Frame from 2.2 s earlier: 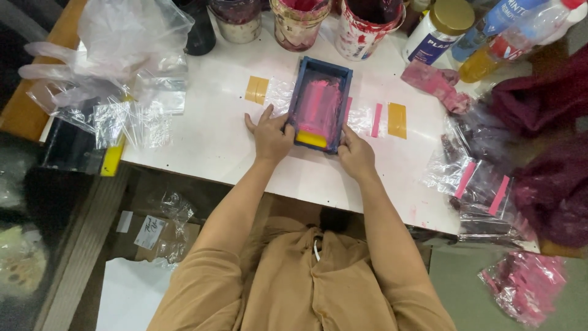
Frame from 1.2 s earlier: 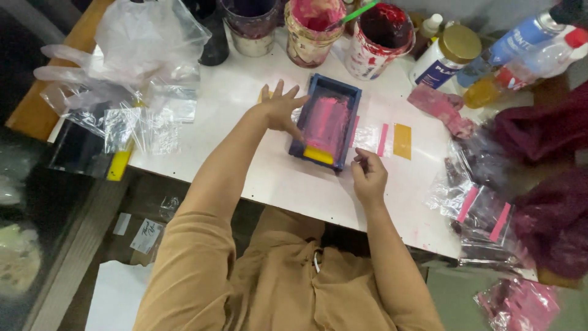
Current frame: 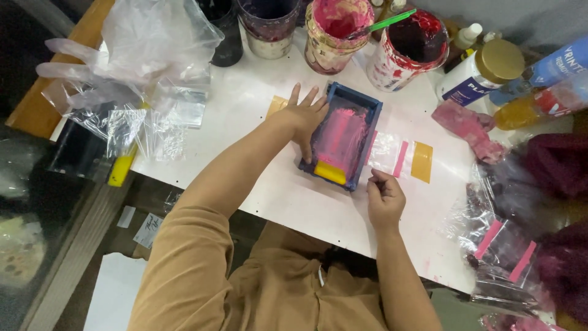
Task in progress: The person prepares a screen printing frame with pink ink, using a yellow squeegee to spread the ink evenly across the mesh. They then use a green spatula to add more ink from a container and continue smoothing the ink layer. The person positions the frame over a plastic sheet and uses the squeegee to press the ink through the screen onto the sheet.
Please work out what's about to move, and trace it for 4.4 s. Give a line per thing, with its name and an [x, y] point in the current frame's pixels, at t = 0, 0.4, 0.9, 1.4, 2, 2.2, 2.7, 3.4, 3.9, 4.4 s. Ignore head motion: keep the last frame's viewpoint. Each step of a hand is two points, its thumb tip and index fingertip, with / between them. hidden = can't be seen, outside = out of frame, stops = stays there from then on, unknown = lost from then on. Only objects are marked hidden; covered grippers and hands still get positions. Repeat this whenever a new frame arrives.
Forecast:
yellow squeegee: [330, 173] [330, 173] [330, 173] [328, 174] [343, 149] [336, 159] [349, 121] [341, 126] [330, 158] [352, 120]
left hand: [308, 166]/[328, 106] [305, 164]/[328, 108] [302, 164]/[328, 108] [309, 140]/[327, 113] [312, 129]/[328, 112] [309, 130]/[328, 112] [310, 130]/[328, 114] [306, 129]/[326, 111] [304, 133]/[326, 111] [310, 131]/[326, 112]
right hand: [372, 184]/[373, 172] [367, 187]/[360, 164] [372, 184]/[358, 170] [343, 181]/[347, 163] [351, 150]/[350, 150] [344, 164]/[343, 160] [358, 127]/[358, 122] [349, 129]/[348, 133] [340, 168]/[339, 165] [362, 124]/[358, 123]

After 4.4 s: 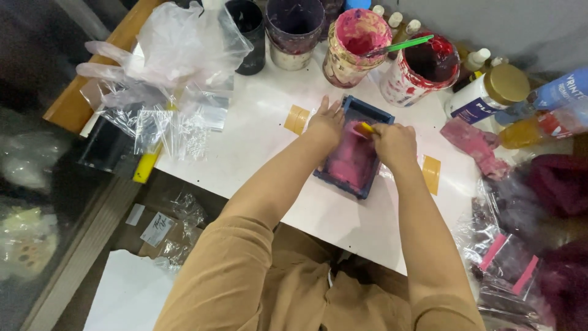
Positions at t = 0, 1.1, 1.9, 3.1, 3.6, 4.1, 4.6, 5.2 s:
yellow squeegee: [366, 129] [345, 162] [343, 157] [360, 123] [347, 146] [348, 157] [358, 120] [346, 145]
left hand: [331, 136]/[345, 119] [322, 144]/[345, 120] [332, 137]/[336, 133] stops
right hand: [375, 133]/[371, 132] [357, 170]/[352, 171] [354, 166]/[351, 164] [367, 125]/[365, 124] [356, 151]/[353, 152] [358, 160]/[359, 161] [365, 122]/[364, 121] [355, 151]/[351, 150]

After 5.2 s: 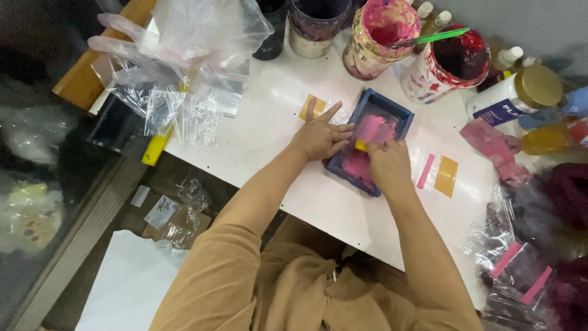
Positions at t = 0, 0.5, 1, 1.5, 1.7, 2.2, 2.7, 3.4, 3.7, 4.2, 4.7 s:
yellow squeegee: [362, 144] [355, 161] [358, 158] [357, 157] [356, 157] [369, 143] [373, 120] [356, 163] [378, 133] [374, 117] [356, 153]
left hand: [345, 142]/[352, 134] [346, 141]/[353, 133] [347, 142]/[353, 135] [354, 130]/[362, 116] [355, 130]/[362, 117] [355, 127]/[363, 118] stops
right hand: [372, 151]/[367, 150] [369, 172]/[365, 169] [372, 165]/[365, 164] [370, 164]/[363, 162] [370, 166]/[362, 164] [379, 148]/[374, 144] [383, 123]/[378, 121] [369, 172]/[362, 169] [385, 139]/[383, 133] [382, 120]/[380, 120] [368, 160]/[361, 158]

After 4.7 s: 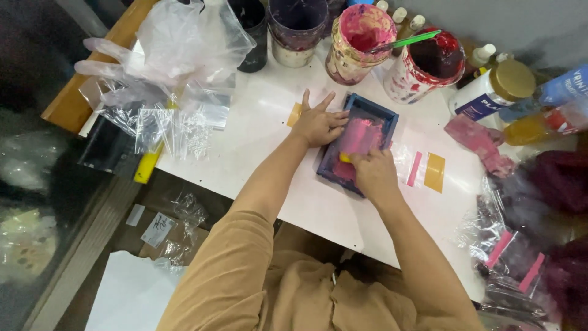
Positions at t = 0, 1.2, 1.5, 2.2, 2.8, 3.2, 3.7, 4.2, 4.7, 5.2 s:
yellow squeegee: [346, 157] [371, 121] [366, 120] [349, 152] [375, 128] [361, 126] [354, 141] [359, 153] [362, 122] [348, 149]
left hand: [342, 130]/[349, 121] [334, 145]/[342, 135] stops
right hand: [358, 163]/[351, 162] [379, 126]/[374, 123] [374, 123]/[371, 123] [359, 156]/[355, 157] [378, 137]/[378, 132] [368, 129]/[364, 128] [363, 145]/[360, 146] [368, 159]/[364, 156] [369, 125]/[365, 124] [357, 152]/[352, 152]

